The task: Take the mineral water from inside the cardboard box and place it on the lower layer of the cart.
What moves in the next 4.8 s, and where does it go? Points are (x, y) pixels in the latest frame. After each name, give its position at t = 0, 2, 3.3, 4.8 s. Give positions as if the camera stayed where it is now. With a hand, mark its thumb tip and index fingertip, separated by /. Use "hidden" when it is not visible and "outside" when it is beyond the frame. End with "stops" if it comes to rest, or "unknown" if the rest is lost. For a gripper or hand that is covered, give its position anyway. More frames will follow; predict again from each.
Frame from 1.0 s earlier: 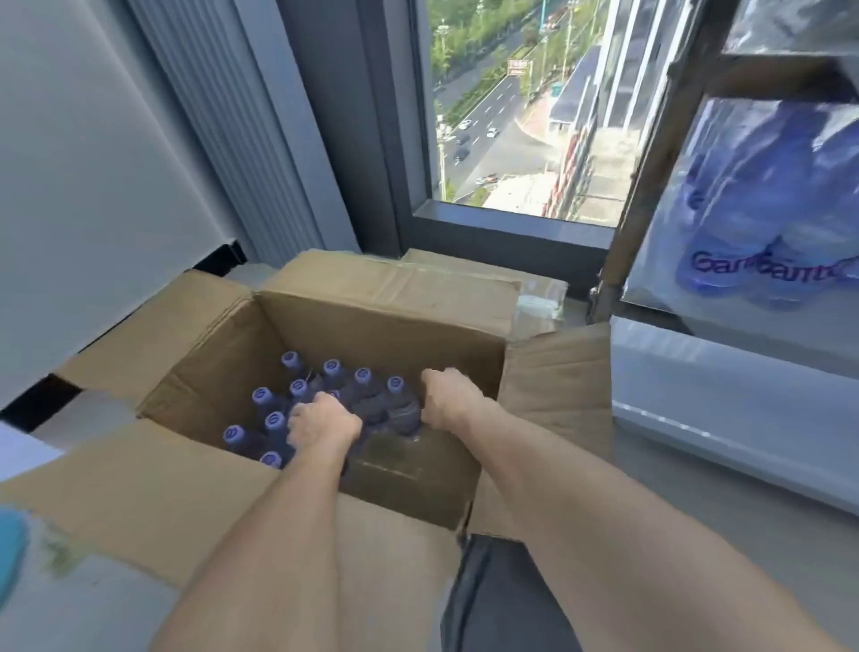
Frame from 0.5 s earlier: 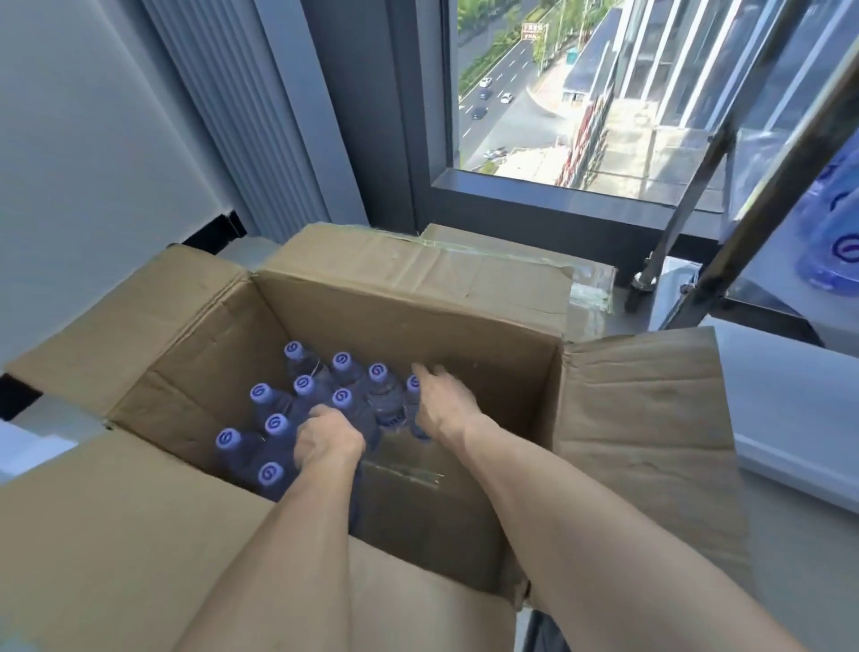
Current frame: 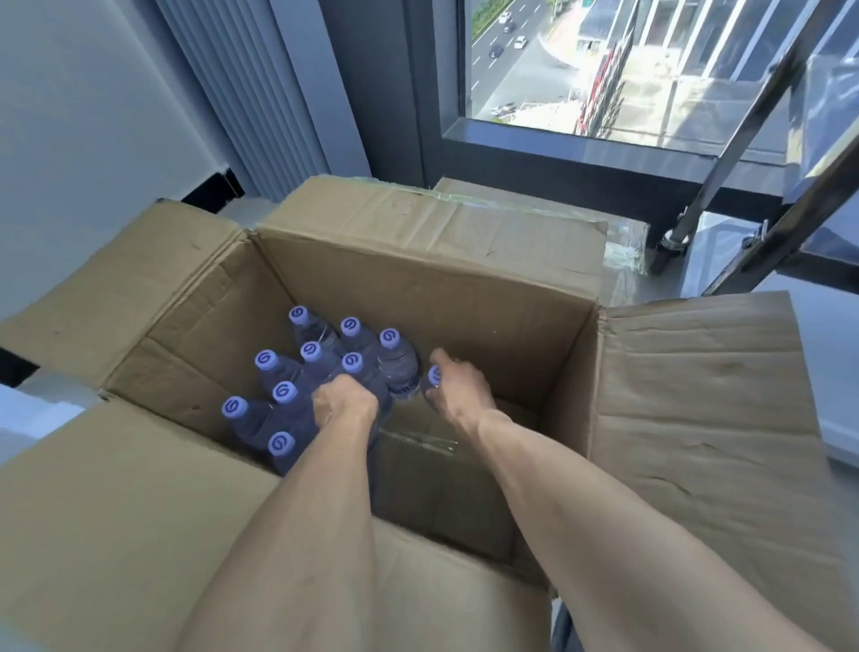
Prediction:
clear water bottle with blue cap: hidden (792, 364) outside outside
clear water bottle with blue cap: (438, 390) outside outside outside
left hand: (356, 406)/(341, 394) (838, 254)/(791, 283) outside outside
right hand: (434, 390)/(437, 371) outside outside outside

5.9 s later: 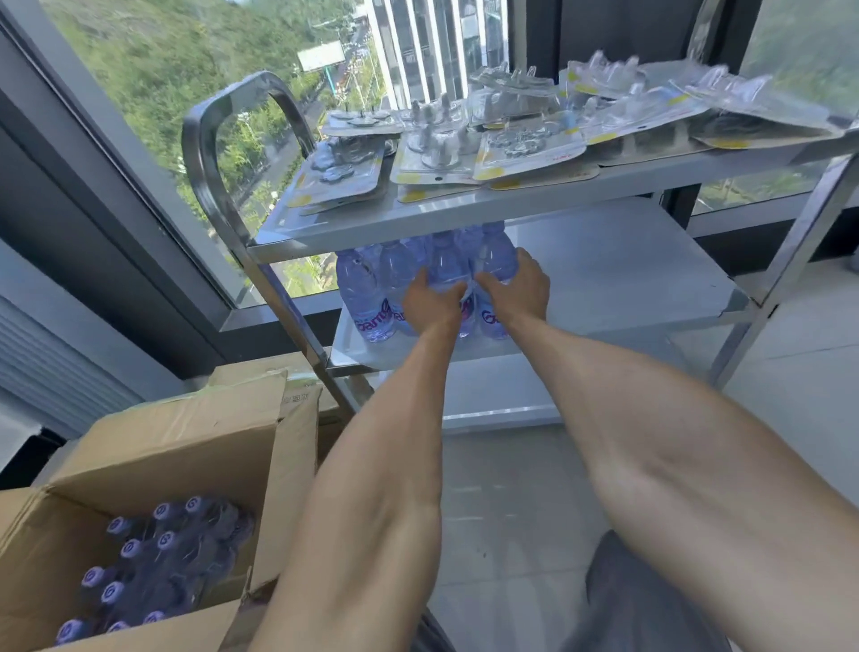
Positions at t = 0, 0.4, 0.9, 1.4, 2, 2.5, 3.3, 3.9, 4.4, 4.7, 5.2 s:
clear water bottle with blue cap: (497, 278) (495, 274) (493, 272) (487, 266) (493, 256) (491, 262) (489, 270) stops
left hand: (464, 285)/(438, 275) (461, 279)/(429, 289) (454, 286)/(423, 287) (451, 293)/(438, 297) (356, 288)/(328, 286) (362, 277)/(336, 274) (408, 326)/(341, 310) (421, 310)/(340, 309) (418, 309)/(340, 308) (412, 308)/(343, 304) (425, 301)/(345, 303)
right hand: (482, 275)/(498, 270) (491, 314)/(512, 291) (492, 309)/(513, 297) (487, 298)/(508, 287) (449, 262)/(453, 259) (438, 237)/(438, 245) (429, 316)/(461, 316) (454, 314)/(469, 316) (477, 309)/(506, 296) (484, 307)/(508, 296) (485, 307)/(508, 294)

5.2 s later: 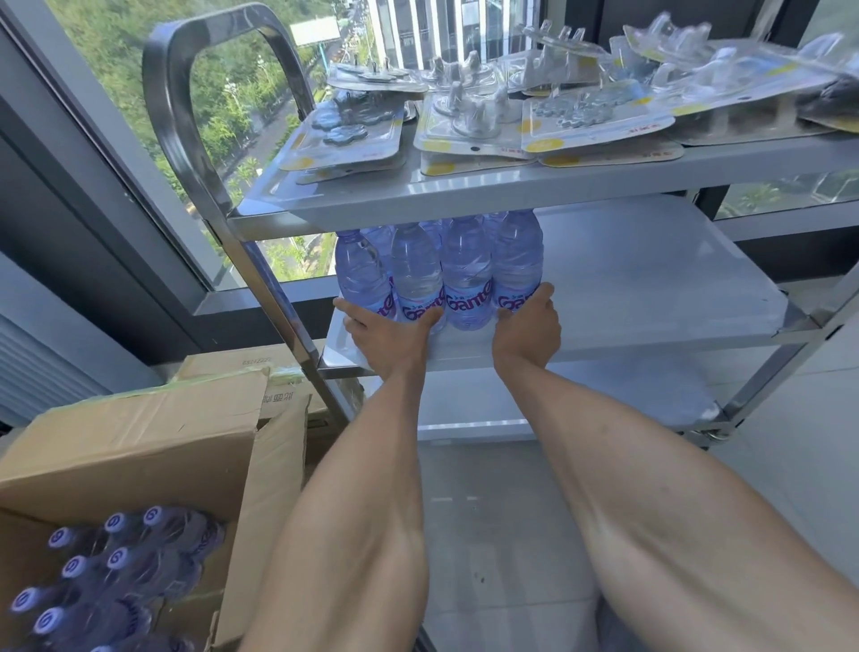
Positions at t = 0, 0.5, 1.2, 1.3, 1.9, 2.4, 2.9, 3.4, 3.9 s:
clear water bottle with blue cap: (156, 569) (156, 569) (156, 569) (156, 569) (156, 569) (156, 569) (156, 569) (141, 565) (100, 565)
clear water bottle with blue cap: (184, 528) (184, 528) (184, 528) (184, 528) (184, 528) (184, 528) (184, 528) (165, 528) (183, 529)
left hand: (440, 298)/(343, 296) (391, 307)/(351, 300) (389, 334)/(352, 313) (379, 337)/(353, 320) (124, 523)/(105, 512) outside (64, 585)/(55, 580) (143, 551)/(131, 565) (57, 552)/(70, 574)
right hand: (509, 309)/(536, 296) (505, 312)/(538, 296) (487, 342)/(540, 308) (481, 353)/(532, 318) (282, 422)/(273, 410) (183, 554)/(187, 521) (146, 543)/(147, 524) (155, 533)/(152, 507) (140, 514)/(142, 511)

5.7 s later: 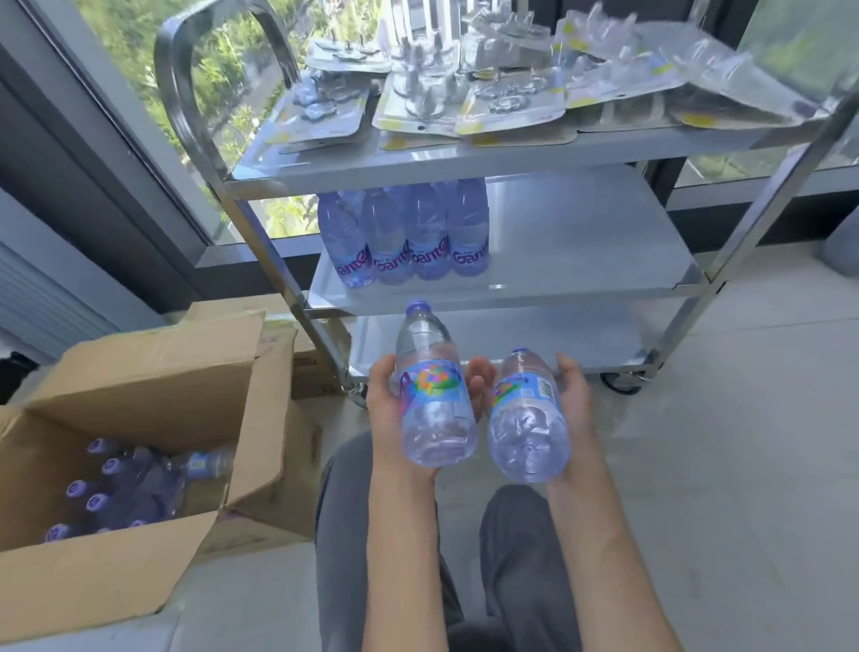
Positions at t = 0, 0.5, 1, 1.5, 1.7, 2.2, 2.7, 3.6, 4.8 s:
clear water bottle with blue cap: (432, 387) (426, 326) (423, 335) (439, 344) (444, 352) (478, 373) (482, 359) (537, 216) (532, 194)
clear water bottle with blue cap: (526, 417) (545, 374) (506, 358) (522, 353) (526, 357) (545, 376) (541, 371) (583, 218) (518, 231)
left hand: (404, 352)/(462, 360) (444, 324)/(431, 319) (415, 303)/(418, 322) (449, 345)/(438, 325) (433, 325)/(450, 330) (481, 344)/(482, 352) (479, 333)/(486, 341) (539, 209)/(530, 199) (444, 269)/(409, 264)
right hand: (540, 349)/(495, 362) (527, 329)/(554, 330) (499, 302)/(513, 307) (505, 309)/(532, 297) (521, 293)/(542, 289) (538, 308)/(558, 315) (524, 312)/(548, 315) (568, 209)/(596, 196) (506, 255)/(524, 226)

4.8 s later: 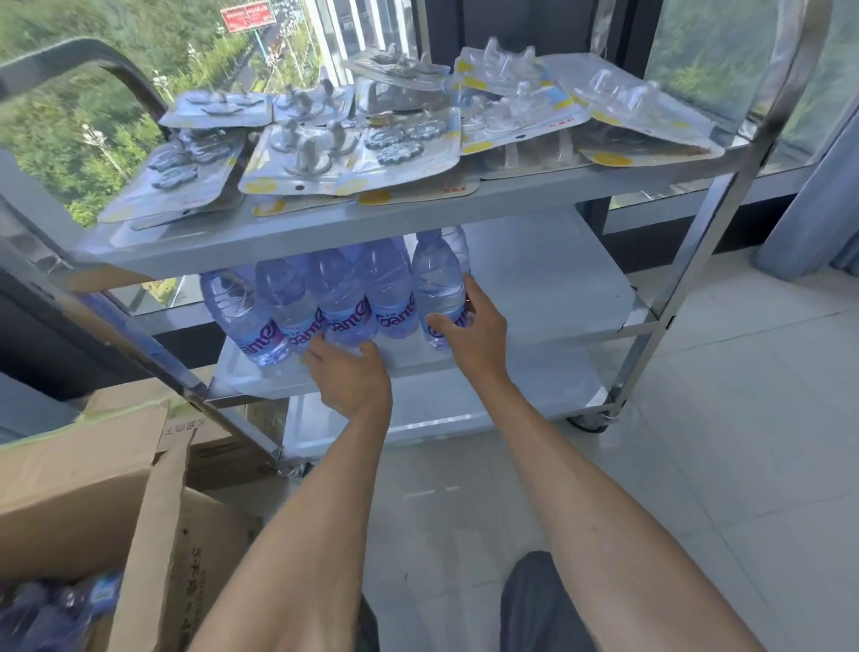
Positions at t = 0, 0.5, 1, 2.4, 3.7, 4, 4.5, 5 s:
clear water bottle with blue cap: (440, 288) (426, 285) (428, 274) (426, 253) (424, 238) (424, 233) stops
left hand: (364, 338)/(322, 336) (359, 329)/(261, 334) (354, 334)/(275, 332) (353, 320)/(282, 329) (362, 325)/(299, 324) (366, 331)/(318, 309) (393, 312)/(349, 278) (403, 305)/(352, 276)
right hand: (429, 318)/(446, 282) (410, 327)/(436, 278) (413, 315)/(441, 288) (429, 280)/(448, 263) (421, 268)/(449, 233) (428, 264)/(444, 245) (429, 265)/(444, 252) (433, 264)/(438, 249)

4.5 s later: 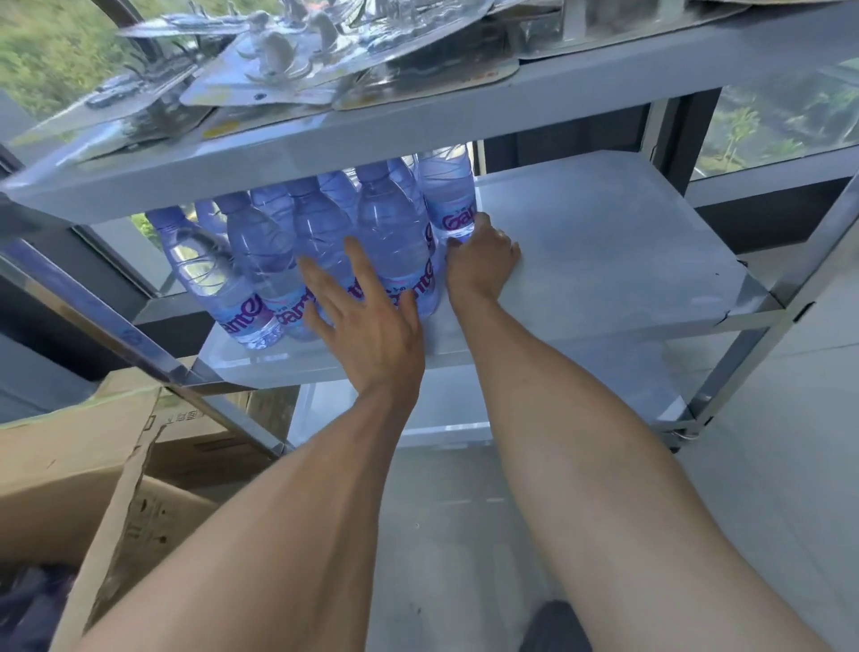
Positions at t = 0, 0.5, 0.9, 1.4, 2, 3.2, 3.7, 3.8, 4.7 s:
clear water bottle with blue cap: (93, 593) (93, 593) (93, 593) (93, 593) (93, 593) (93, 593) (94, 603) (94, 605) outside
left hand: (402, 291)/(344, 244) (416, 282)/(349, 241) (411, 289)/(346, 246) (306, 382)/(235, 329) outside outside (61, 625)/(39, 635) (54, 620)/(39, 636) outside
right hand: (456, 235)/(476, 219) (461, 233)/(468, 215) (462, 258)/(470, 222) (465, 381)/(462, 343) outside (134, 595)/(151, 575) (116, 631)/(137, 619) (107, 632)/(134, 618) outside

